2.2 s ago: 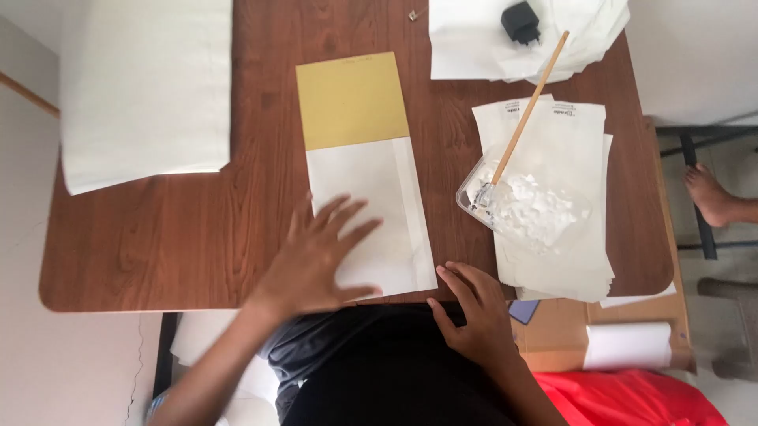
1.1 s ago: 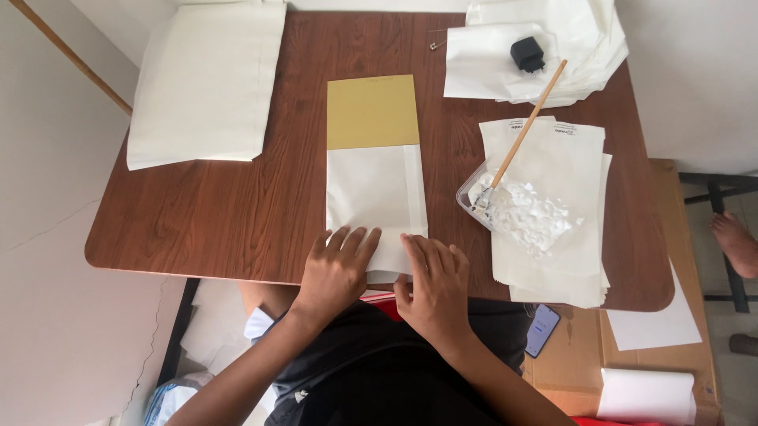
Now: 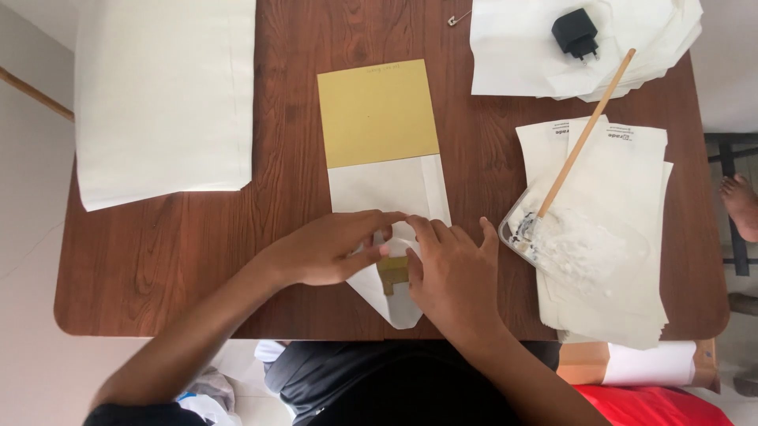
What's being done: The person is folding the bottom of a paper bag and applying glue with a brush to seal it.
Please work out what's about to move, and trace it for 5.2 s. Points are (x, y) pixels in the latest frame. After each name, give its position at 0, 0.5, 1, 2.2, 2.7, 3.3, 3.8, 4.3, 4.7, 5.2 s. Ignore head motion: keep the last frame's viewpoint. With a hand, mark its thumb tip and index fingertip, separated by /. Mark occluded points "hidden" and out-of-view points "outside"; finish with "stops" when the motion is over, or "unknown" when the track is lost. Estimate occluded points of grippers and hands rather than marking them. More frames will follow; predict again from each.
white paper bag with yellow card insert: (387, 199) (376, 192) (375, 192) (391, 183) (392, 181) (394, 176) (391, 173) (394, 179) (393, 176) (395, 172)
left hand: (383, 247)/(401, 219) (376, 247)/(394, 209) (378, 235)/(374, 235) (376, 219)/(390, 212) (392, 210)/(399, 205) (395, 203)/(403, 196) (390, 196)/(398, 193) (366, 216)/(374, 204) (372, 218)/(390, 202) (373, 200)/(389, 185)
right hand: (416, 255)/(412, 223) (400, 240)/(403, 211) (414, 243)/(411, 227) (415, 222)/(414, 225) (415, 220)/(415, 233) (411, 230)/(402, 215) (413, 220)/(412, 204) (415, 223)/(424, 222) (430, 236)/(427, 228) (429, 245)/(422, 232)

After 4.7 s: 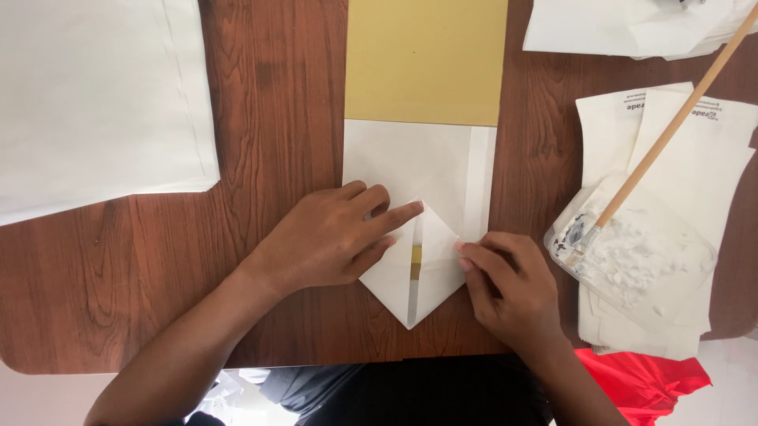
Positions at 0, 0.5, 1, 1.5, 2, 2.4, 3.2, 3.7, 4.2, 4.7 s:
white paper bag with yellow card insert: (418, 178) (420, 172) (419, 171) (415, 169) (417, 168) (418, 168) (422, 163) stops
left hand: (392, 236)/(415, 214) (391, 210)/(415, 193) (398, 206)/(406, 196) (393, 205)/(405, 188) (414, 251)/(407, 189) (411, 242)/(403, 195) (408, 204)/(418, 195) (409, 204)/(421, 188) (408, 195)/(413, 187) (410, 186)/(416, 180)
right hand: (466, 256)/(462, 248) (462, 266)/(455, 252) (458, 263)/(451, 241) (427, 235)/(426, 196) (427, 251)/(429, 196) (429, 244)/(440, 205) (439, 218)/(438, 196) (430, 198)/(435, 194) (433, 191)/(433, 197) (435, 189)/(436, 199)

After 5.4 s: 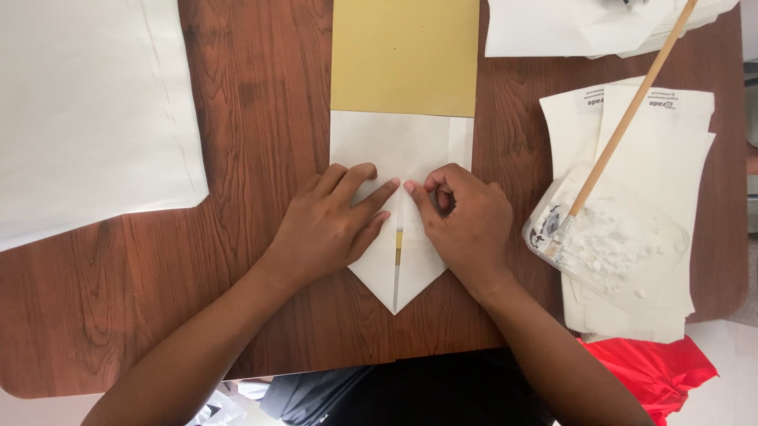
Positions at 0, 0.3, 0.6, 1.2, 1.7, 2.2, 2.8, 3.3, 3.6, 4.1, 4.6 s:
white paper bag with yellow card insert: (400, 162) (398, 162) (396, 162) (397, 160) (396, 159) (394, 157) (392, 156) (391, 153) stops
left hand: (385, 211)/(392, 189) (384, 222)/(391, 190) (387, 224)/(389, 202) (398, 241)/(404, 190) (408, 267)/(402, 187) (408, 260)/(411, 188) (412, 273)/(409, 186) (414, 267)/(407, 182) (415, 268)/(402, 175) (414, 261)/(403, 177) (385, 210)/(371, 178)
right hand: (414, 184)/(429, 194) (411, 180)/(428, 191) (409, 178)/(427, 189) (414, 173)/(433, 178) (418, 261)/(416, 225) (413, 264)/(421, 212) (431, 267)/(440, 231) (422, 262)/(433, 220) (417, 259)/(427, 212) (431, 224)/(422, 191) (420, 211)/(417, 194)

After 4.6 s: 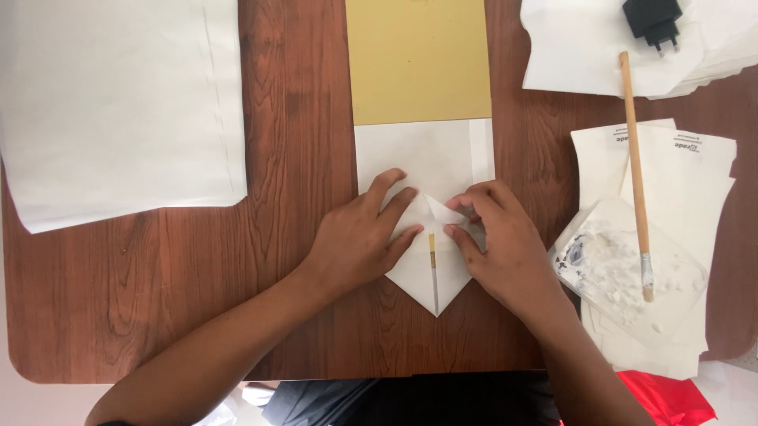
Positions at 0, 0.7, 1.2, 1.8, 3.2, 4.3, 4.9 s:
left hand: (419, 224)/(408, 192) (416, 221)/(416, 207) (401, 221)/(408, 215) (396, 228)/(401, 224) (394, 258)/(402, 252) (413, 291)/(431, 251) (398, 217)/(392, 221)
right hand: (453, 229)/(450, 211) (453, 215)/(447, 210) (446, 220)/(445, 213) (440, 230)/(427, 229) (437, 276)/(427, 260) (439, 280)/(456, 242) (441, 264)/(444, 238)

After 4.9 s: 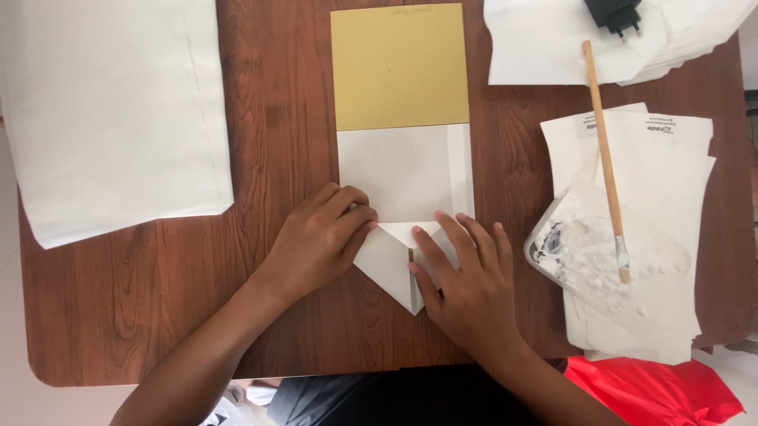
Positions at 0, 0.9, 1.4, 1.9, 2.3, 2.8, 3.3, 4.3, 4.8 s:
white paper bag with yellow card insert: (406, 176) (402, 177) (406, 181) (406, 186) (383, 197) (400, 201) (399, 192) (399, 190) (388, 187)
wooden-handled glue brush: (606, 162) (606, 162) (606, 162) (606, 162) (606, 162) (651, 139) outside (746, 267) (620, 323)
left hand: (372, 217)/(367, 221) (362, 226)/(365, 223) (378, 257)/(385, 249) (364, 285)/(392, 252) (385, 274)/(399, 267) (397, 291)/(408, 267) (411, 299)/(401, 269) (399, 266)/(396, 242) (397, 221)/(384, 220)
right hand: (417, 259)/(417, 234) (413, 247)/(409, 253) (409, 282)/(411, 268) (408, 305)/(426, 246) (676, 134)/(655, 146) (649, 115)/(639, 147) (747, 289)/(736, 272) outside (631, 328)/(608, 308)

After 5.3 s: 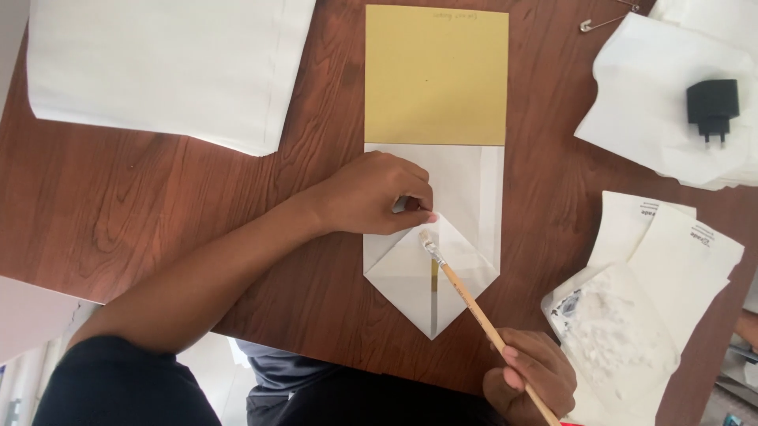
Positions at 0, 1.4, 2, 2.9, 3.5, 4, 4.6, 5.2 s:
white paper bag with yellow card insert: (435, 189) (437, 188) (443, 186) (440, 187) (441, 187) (441, 186) (445, 186) (450, 192)
wooden-handled glue brush: (497, 340) (515, 341) (560, 339) (513, 345) (525, 346) (522, 341) (579, 359) (742, 331)
left hand: (433, 216)/(419, 220) (430, 211)/(422, 218) (445, 215)/(428, 218) (441, 209)/(429, 214) (444, 208)/(429, 213) (443, 208)/(429, 209) (445, 208)/(429, 210) (428, 270)/(430, 227)
right hand: (511, 377)/(506, 350) (540, 366)/(537, 346) (601, 364)/(585, 349) (525, 369)/(521, 352) (552, 382)/(539, 362) (539, 369)/(532, 347) (590, 380)/(592, 379) outside/(718, 321)

